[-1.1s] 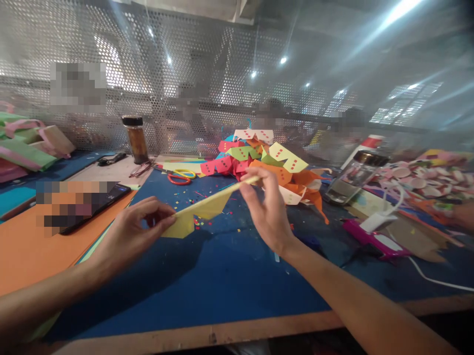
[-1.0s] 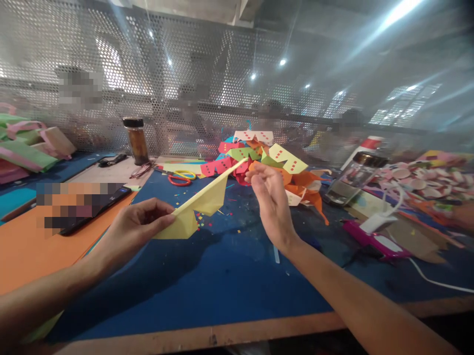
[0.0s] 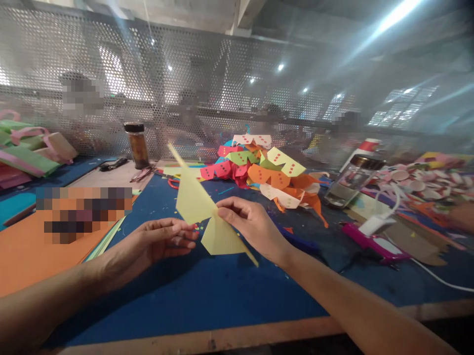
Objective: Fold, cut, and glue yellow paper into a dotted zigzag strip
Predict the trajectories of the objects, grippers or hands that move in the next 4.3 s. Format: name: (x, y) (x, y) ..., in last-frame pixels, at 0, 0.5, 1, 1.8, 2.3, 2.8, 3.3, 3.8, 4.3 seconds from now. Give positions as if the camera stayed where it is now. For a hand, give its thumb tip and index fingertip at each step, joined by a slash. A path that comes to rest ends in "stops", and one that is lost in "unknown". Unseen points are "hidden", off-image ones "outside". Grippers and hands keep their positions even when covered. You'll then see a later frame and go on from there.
folded yellow paper glasses: (212, 213) (209, 222) (205, 228) (192, 233) (185, 228) (180, 221) (178, 212) stops
left hand: (184, 227)/(190, 231) (190, 243)/(194, 237) (189, 233)/(192, 236) (193, 244)/(196, 250) (185, 228)/(186, 245) (186, 226)/(188, 237) (200, 229)/(202, 232) (200, 224)/(200, 224) (202, 236)/(203, 222)
right hand: (217, 209)/(214, 211) (213, 217)/(214, 224) (209, 227)/(212, 231) (209, 237)/(205, 241) (214, 219)/(220, 196) (201, 238)/(211, 244) (201, 238)/(209, 245) (216, 227)/(205, 225) (208, 243)/(202, 240)

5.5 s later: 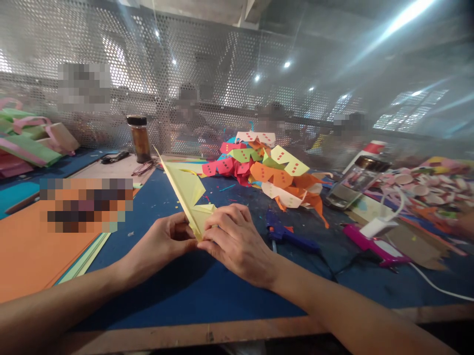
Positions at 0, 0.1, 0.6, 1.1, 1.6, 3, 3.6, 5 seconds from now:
folded yellow paper glasses: (189, 210) (189, 210) (189, 209) (182, 204) (181, 204) (185, 206) (186, 208) (190, 210)
left hand: (207, 247)/(211, 224) (206, 246)/(212, 224) (205, 240)/(211, 231) (200, 222)/(202, 227) (198, 222)/(200, 226) (198, 221)/(202, 229) (201, 224)/(206, 231) (196, 217)/(195, 232)
right hand: (201, 243)/(206, 239) (201, 243)/(205, 239) (201, 242)/(209, 238) (206, 231)/(216, 227) (200, 230)/(200, 239) (201, 231)/(207, 247) (197, 240)/(196, 245) (197, 246)/(200, 253)

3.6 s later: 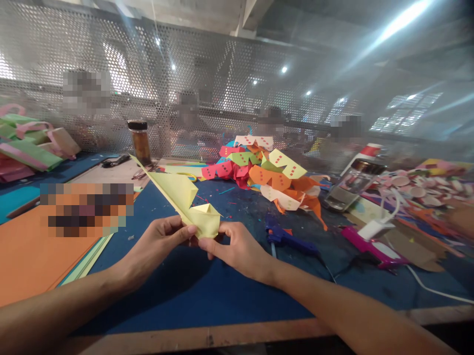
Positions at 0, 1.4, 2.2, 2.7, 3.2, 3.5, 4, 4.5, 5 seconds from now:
folded yellow paper glasses: (186, 211) (189, 213) (206, 250) (194, 276) (187, 281) (187, 282) (186, 286) (188, 285) (195, 277)
left hand: (200, 227)/(205, 234) (196, 219)/(195, 234) (209, 256)/(199, 268) (211, 238)/(201, 253) (205, 236)/(193, 251) (206, 236)/(193, 253) (205, 235)/(191, 254) (202, 234)/(193, 250) (204, 234)/(196, 248)
right hand: (196, 243)/(196, 248) (196, 249)/(199, 256) (217, 211)/(221, 217) (203, 227)/(208, 233) (199, 234)/(203, 236) (202, 229)/(201, 234) (199, 234)/(203, 236) (207, 237)/(198, 237) (208, 238)/(199, 230)

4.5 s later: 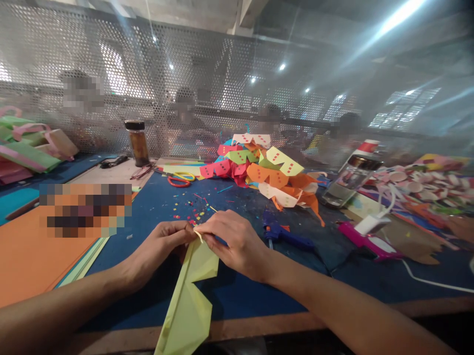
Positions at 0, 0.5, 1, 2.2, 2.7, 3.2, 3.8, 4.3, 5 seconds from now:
folded yellow paper glasses: (186, 281) (193, 274) (190, 277) (191, 270) (191, 271) (193, 266) stops
left hand: (199, 231)/(190, 247) (202, 231)/(193, 245) (203, 237)/(195, 252) (205, 247)/(188, 263) (205, 247)/(191, 265) (206, 248)/(189, 265) (207, 250)/(189, 263) (205, 244)/(189, 262) (206, 248)/(188, 264)
right hand: (204, 234)/(196, 235) (205, 235)/(197, 228) (202, 229)/(205, 238) (201, 230)/(207, 239) (200, 227)/(211, 240) (206, 225)/(216, 236) (205, 221)/(218, 237) (200, 233)/(210, 240) (200, 236)/(212, 243)

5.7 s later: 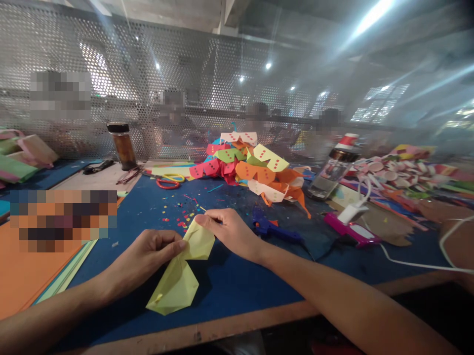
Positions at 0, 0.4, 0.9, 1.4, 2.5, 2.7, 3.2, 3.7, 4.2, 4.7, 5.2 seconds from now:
folded yellow paper glasses: (181, 257) (182, 256) (182, 259) (184, 258) (196, 224) (198, 221) (195, 228) stops
left hand: (192, 246)/(179, 262) (191, 245)/(182, 261) (195, 246)/(180, 265) (193, 246)/(179, 266) (172, 220)/(192, 226) (180, 234)/(197, 226) (183, 233)/(195, 239) (186, 234)/(197, 240) (190, 238)/(190, 250) (185, 249)/(195, 245) (180, 262)/(197, 241)
right hand: (196, 216)/(217, 230) (195, 217)/(217, 232) (188, 231)/(197, 238) (189, 235)/(204, 239) (212, 195)/(229, 213) (215, 193)/(231, 210) (211, 197)/(228, 214) (210, 198)/(227, 215) (208, 200)/(222, 218) (210, 198)/(227, 215) (211, 198)/(227, 215)

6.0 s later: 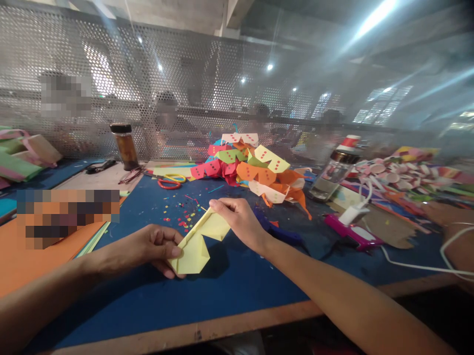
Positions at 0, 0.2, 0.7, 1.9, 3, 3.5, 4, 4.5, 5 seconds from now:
folded yellow paper glasses: (198, 232) (198, 233) (196, 237) (187, 258) (184, 234) (173, 227) (180, 222) (181, 228) (179, 221)
left hand: (188, 252)/(188, 259) (190, 248)/(189, 259) (191, 245)/(189, 257) (194, 246)/(184, 259) (183, 227)/(185, 234) (175, 221)/(179, 221) (170, 215)/(183, 214) (163, 200)/(169, 194) (160, 200)/(164, 197)
right hand: (211, 200)/(223, 218) (211, 200)/(224, 218) (209, 202)/(225, 219) (192, 226)/(207, 240) (209, 199)/(207, 231) (188, 237)/(181, 246) (190, 234)/(190, 237) (198, 223)/(197, 224) (194, 231)/(201, 233)

